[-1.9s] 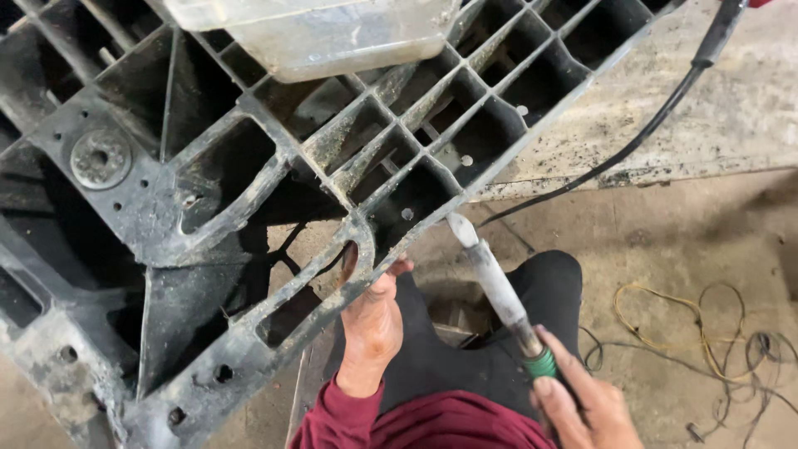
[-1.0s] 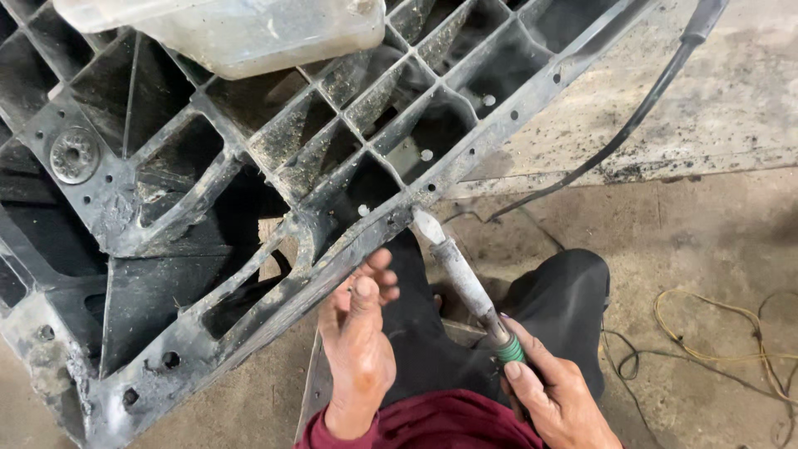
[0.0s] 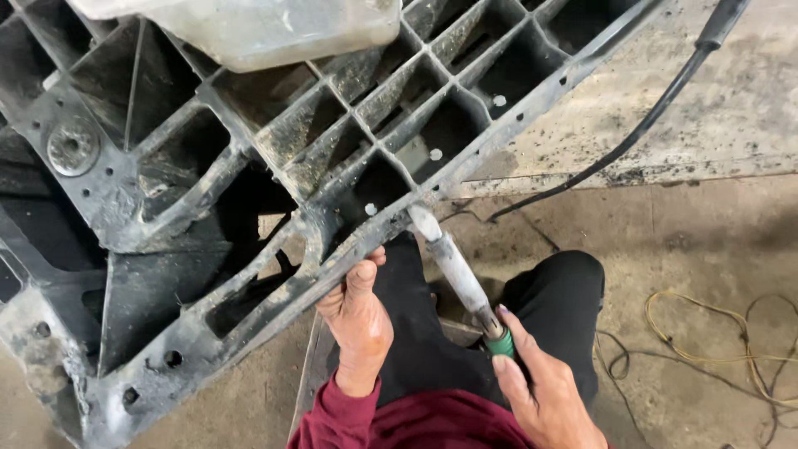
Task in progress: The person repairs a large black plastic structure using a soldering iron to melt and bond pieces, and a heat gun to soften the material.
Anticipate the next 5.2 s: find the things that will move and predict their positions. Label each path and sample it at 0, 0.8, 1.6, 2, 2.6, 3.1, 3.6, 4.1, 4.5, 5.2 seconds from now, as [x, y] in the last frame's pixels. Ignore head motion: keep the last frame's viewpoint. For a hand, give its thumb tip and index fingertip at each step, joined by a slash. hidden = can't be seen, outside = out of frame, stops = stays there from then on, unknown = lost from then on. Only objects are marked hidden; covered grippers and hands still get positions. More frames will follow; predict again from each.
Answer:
soldering iron with green grip: [487, 319] [485, 345] [487, 341] [517, 344] [567, 275] [565, 323] [557, 328] [555, 323] [545, 318] [522, 333]
left hand: [368, 267]/[365, 252] [377, 293]/[383, 271] [380, 289]/[388, 273] [384, 289]/[383, 268] [395, 302]/[422, 274] [434, 253]/[434, 241] [443, 244]/[450, 239] [420, 261]/[437, 260] [427, 260]/[440, 247] [389, 283]/[388, 269]
right hand: [503, 365]/[508, 315] [511, 385]/[507, 341] [504, 384]/[511, 337] [536, 384]/[544, 336] [635, 315]/[606, 274] [581, 366]/[588, 321] [565, 374]/[575, 327] [560, 365]/[566, 323] [554, 361]/[559, 319] [539, 383]/[545, 332]

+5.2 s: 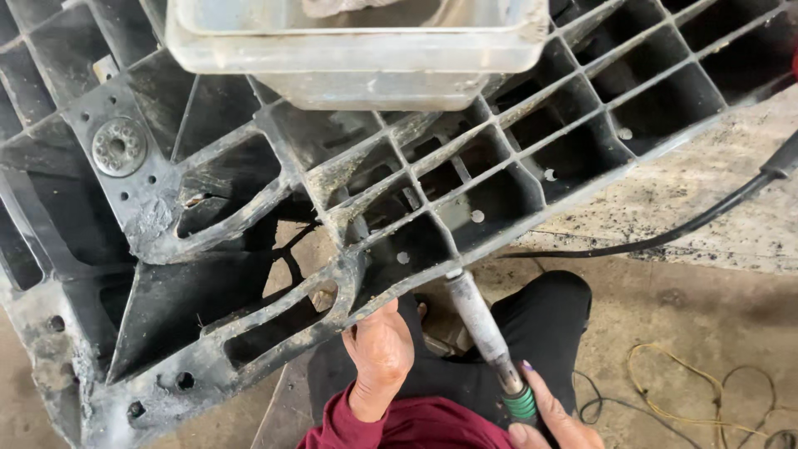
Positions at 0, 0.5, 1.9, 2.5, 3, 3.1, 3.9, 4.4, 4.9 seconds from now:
soldering iron with green grip: [503, 367] [465, 378] [501, 352] [518, 349] [519, 351] [518, 347] [512, 353] [514, 339] [501, 362]
left hand: [376, 297]/[377, 282] [335, 295]/[371, 249] [364, 300]/[386, 236] [368, 281]/[388, 239] [369, 295]/[392, 235] [389, 280]/[383, 236] [393, 277]/[362, 238] [356, 295]/[368, 231] [382, 286]/[388, 252]
right hand: [512, 421]/[526, 369] [499, 434]/[487, 384] [552, 431]/[536, 350] [569, 429]/[558, 347] [569, 430]/[550, 347] [565, 423]/[554, 337] [566, 412]/[538, 359] [563, 413]/[549, 354] outside/[556, 404]

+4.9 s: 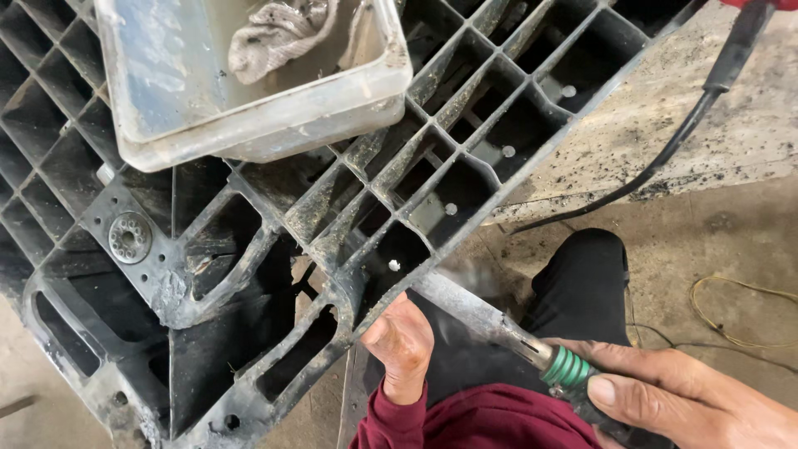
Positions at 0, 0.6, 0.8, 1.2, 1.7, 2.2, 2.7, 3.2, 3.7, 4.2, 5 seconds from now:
soldering iron with green grip: [526, 345] [538, 340] [539, 331] [547, 333] [537, 357] [546, 351] [544, 320] [521, 322] [531, 368] outside outside
left hand: [385, 309]/[384, 277] [394, 293]/[384, 284] [397, 290]/[392, 292] [394, 286]/[386, 279] [392, 293]/[388, 276] [391, 296]/[384, 289] [391, 305]/[383, 297] [400, 417]/[380, 418] [522, 438]/[525, 445] [680, 112]/[678, 54] [741, 107]/[701, 101]
right hand: [621, 412]/[591, 373] [603, 397]/[568, 335] [598, 391]/[569, 320] [609, 395]/[584, 331] [610, 402]/[594, 375] [613, 398]/[579, 349] [599, 379]/[579, 307] [588, 372]/[564, 336] [561, 382]/[550, 357] [764, 224]/[776, 197] outside

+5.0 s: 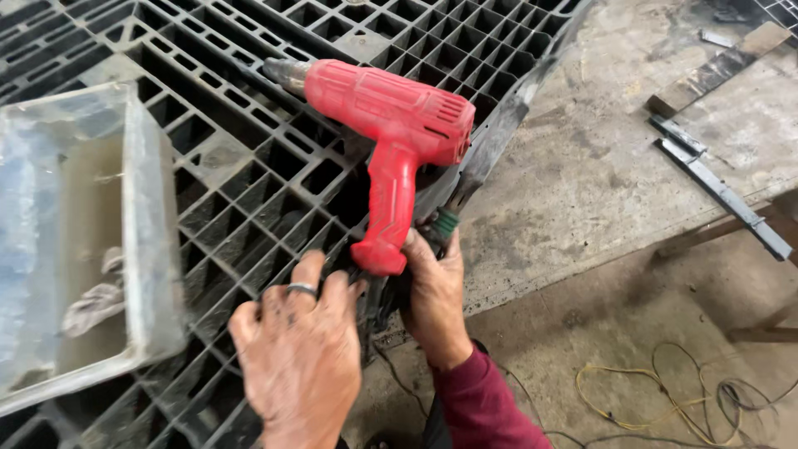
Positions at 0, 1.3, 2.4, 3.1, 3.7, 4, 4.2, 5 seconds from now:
soldering iron with green grip: [454, 206] [495, 367] [680, 259] [666, 300] [711, 302] [791, 308] [688, 323] [617, 283]
red heat gun: [393, 135] [393, 135] [645, 52] [625, 11] [630, 72] hidden hidden hidden
left hand: [351, 287]/[330, 287] [390, 372]/[352, 356] [670, 137]/[622, 131] [644, 49]/[613, 19] [598, 300]/[588, 279] [493, 354]/[486, 339] [475, 374]/[470, 361] [478, 396]/[476, 383]
right hand: [408, 235]/[416, 214] [475, 397]/[481, 382] [628, 271]/[649, 261] [624, 311]/[640, 299] [685, 314]/[691, 314] [762, 313]/[781, 313] [651, 322]/[665, 318] [589, 294]/[603, 288]

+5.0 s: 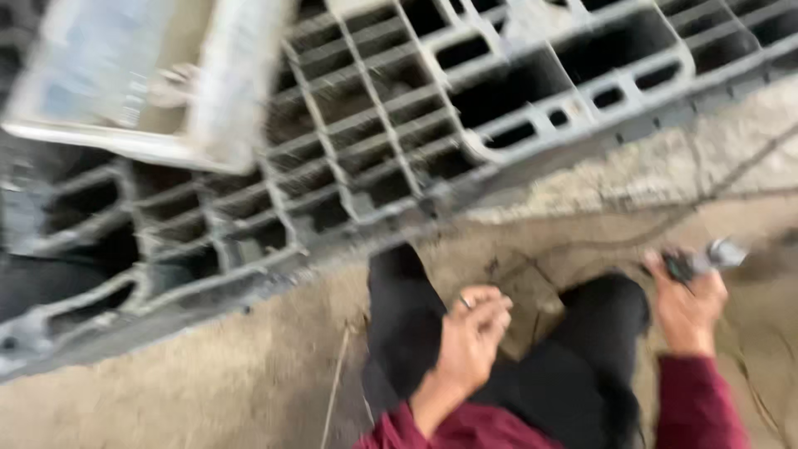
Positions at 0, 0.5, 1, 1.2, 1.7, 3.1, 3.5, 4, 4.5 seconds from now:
soldering iron with green grip: [698, 262] [676, 304] [653, 350] [586, 330] [596, 242] [686, 249] [728, 272] [586, 301] [508, 321]
left hand: [500, 321]/[502, 309] [313, 323]/[245, 300] [395, 312]/[369, 281] [400, 254]/[353, 214] [433, 244]/[403, 191] [450, 253]/[445, 197] [455, 249]/[449, 192] [446, 250]/[441, 196] [408, 224]/[360, 183]
right hand: [657, 264]/[676, 263] [654, 287]/[661, 283] [595, 332]/[612, 334] [538, 319]/[547, 317] [559, 246]/[570, 239] [631, 231]/[651, 229] [676, 258]/[691, 256] [559, 319]/[567, 313] [488, 369]/[493, 340]

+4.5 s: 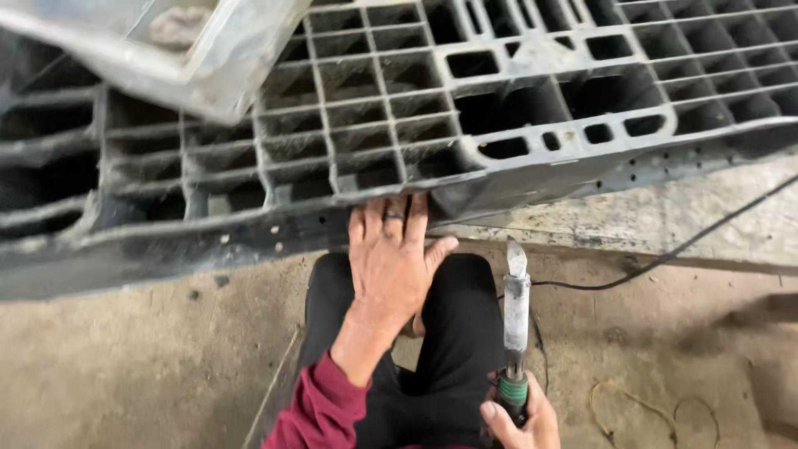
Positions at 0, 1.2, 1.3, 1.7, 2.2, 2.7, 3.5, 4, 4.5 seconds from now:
soldering iron with green grip: [515, 359] [466, 348] [467, 349] [472, 358] [468, 352] [476, 358] [481, 362] [454, 336] [461, 343]
left hand: [452, 238]/[415, 188] [443, 363]/[471, 358] [441, 364]/[470, 358] [447, 372]/[471, 365] [441, 365]/[461, 368] [449, 368]/[473, 371] [457, 373]/[474, 377] [448, 364]/[458, 372] [446, 363]/[461, 370]
right hand: [487, 404]/[495, 375] [486, 387]/[486, 366] [483, 397]/[489, 371] [491, 406]/[497, 377] [496, 390]/[489, 376] [498, 408]/[499, 381] [492, 417]/[500, 386] [463, 414]/[469, 367] [472, 427]/[481, 380]

